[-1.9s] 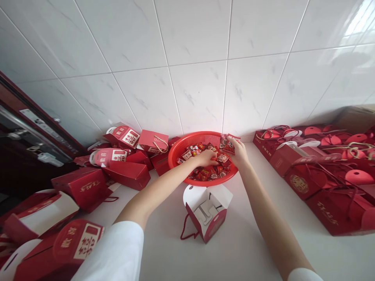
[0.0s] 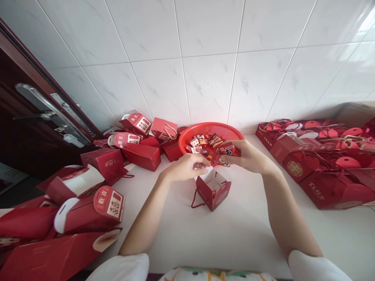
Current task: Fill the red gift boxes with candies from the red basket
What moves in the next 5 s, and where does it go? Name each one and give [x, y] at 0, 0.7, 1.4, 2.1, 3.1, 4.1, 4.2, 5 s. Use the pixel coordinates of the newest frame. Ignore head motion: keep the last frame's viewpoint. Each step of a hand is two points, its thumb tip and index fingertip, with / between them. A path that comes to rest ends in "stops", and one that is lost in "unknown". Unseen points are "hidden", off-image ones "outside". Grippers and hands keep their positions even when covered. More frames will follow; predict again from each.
red gift box with red cord handles: [213, 190] [213, 190] [214, 191] [214, 191] [214, 191] [220, 194] [219, 194] [217, 196]
handful of wrapped candies: [226, 152] [217, 159] hidden hidden hidden hidden hidden hidden
left hand: [209, 171]/[209, 169] [201, 185]/[206, 170] [199, 191]/[207, 169] [199, 192]/[208, 170] [200, 192]/[208, 171] [209, 188]/[214, 165] [209, 187]/[211, 164] [216, 180]/[211, 189]
right hand: [219, 159]/[222, 159] [207, 156]/[213, 157] [211, 184]/[215, 190] [213, 180]/[222, 185] [207, 185]/[214, 193] [228, 199]/[237, 179] [227, 201]/[232, 181] [227, 190]/[227, 180]

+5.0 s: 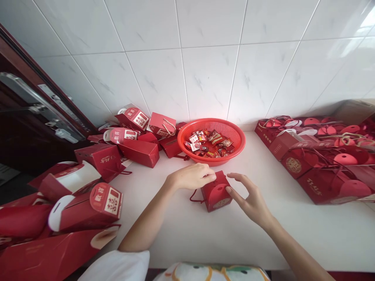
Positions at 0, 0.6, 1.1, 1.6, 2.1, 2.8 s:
red gift box with red cord handles: [217, 193] [217, 193] [219, 192] [219, 193] [221, 187] [223, 178]
left hand: [216, 176]/[211, 185] [214, 188]/[213, 182] [214, 189]/[213, 183] [215, 190]/[215, 188] [223, 158]/[225, 150] [231, 174]/[225, 149]
right hand: [227, 186]/[227, 177] [225, 175]/[222, 184] [226, 177]/[232, 182] [220, 177]/[218, 175] [220, 167]/[226, 168] [225, 159]/[225, 159]

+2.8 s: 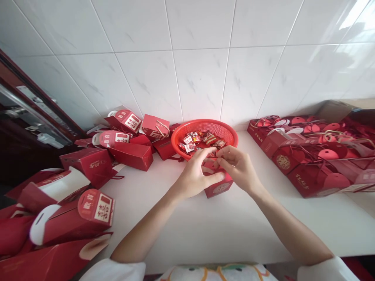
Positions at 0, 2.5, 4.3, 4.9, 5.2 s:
red gift box with beige rope handles: [156, 127] [156, 127] [218, 188] [216, 188] [211, 185]
left hand: [224, 174]/[219, 149] [168, 139]/[168, 133] unknown
right hand: [218, 159]/[219, 159] [289, 159]/[286, 156] [232, 193]/[215, 180] [218, 167]/[208, 158] [215, 132]/[215, 134]

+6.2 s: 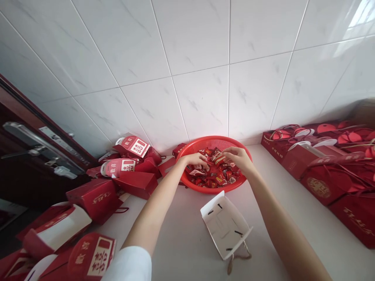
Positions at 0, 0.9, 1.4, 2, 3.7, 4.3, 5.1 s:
left hand: [207, 168]/[206, 166] [221, 167]/[224, 160] [213, 159]/[211, 160] [211, 158]/[215, 153] unknown
right hand: [222, 154]/[222, 155] [230, 147]/[231, 146] [232, 147]/[233, 146] [232, 147]/[232, 146] [237, 141]/[238, 144] [238, 141]/[238, 143] [231, 143]/[231, 144]

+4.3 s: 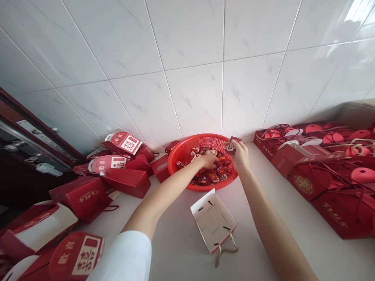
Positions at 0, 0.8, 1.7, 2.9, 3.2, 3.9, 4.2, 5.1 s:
handful of wrapped candies: [233, 145] [226, 146] [226, 146] [218, 153] [220, 170] [214, 198] [211, 211] [203, 235]
left hand: [214, 166]/[218, 167] [212, 154]/[218, 151] [211, 174]/[211, 173] [209, 158]/[208, 157] [214, 193]/[216, 191] [208, 205]/[208, 205] [199, 201]/[203, 205] [201, 206]/[204, 199]
right hand: [230, 139]/[230, 142] [223, 141]/[223, 142] [223, 141]/[223, 142] [213, 150]/[215, 153] [215, 175]/[221, 177] [212, 208]/[212, 202] [204, 218]/[206, 215] [219, 213]/[206, 212]

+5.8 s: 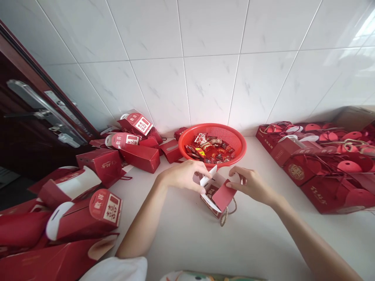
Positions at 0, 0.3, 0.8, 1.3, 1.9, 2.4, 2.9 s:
red gift box with beige rope handles: [217, 194] [219, 196] [220, 195] [222, 197] [223, 195] [224, 196] [227, 188]
left hand: [205, 194]/[212, 182] [217, 200]/[223, 189] [215, 194]/[213, 182] [222, 202]/[221, 192] [224, 198]/[216, 188] [226, 188]/[221, 187] [229, 172]/[233, 158]
right hand: [226, 182]/[230, 180] [227, 183]/[227, 172] [229, 191]/[222, 189] [234, 181]/[231, 179] [235, 190]/[243, 200] [234, 181]/[233, 183] [224, 170]/[224, 172]

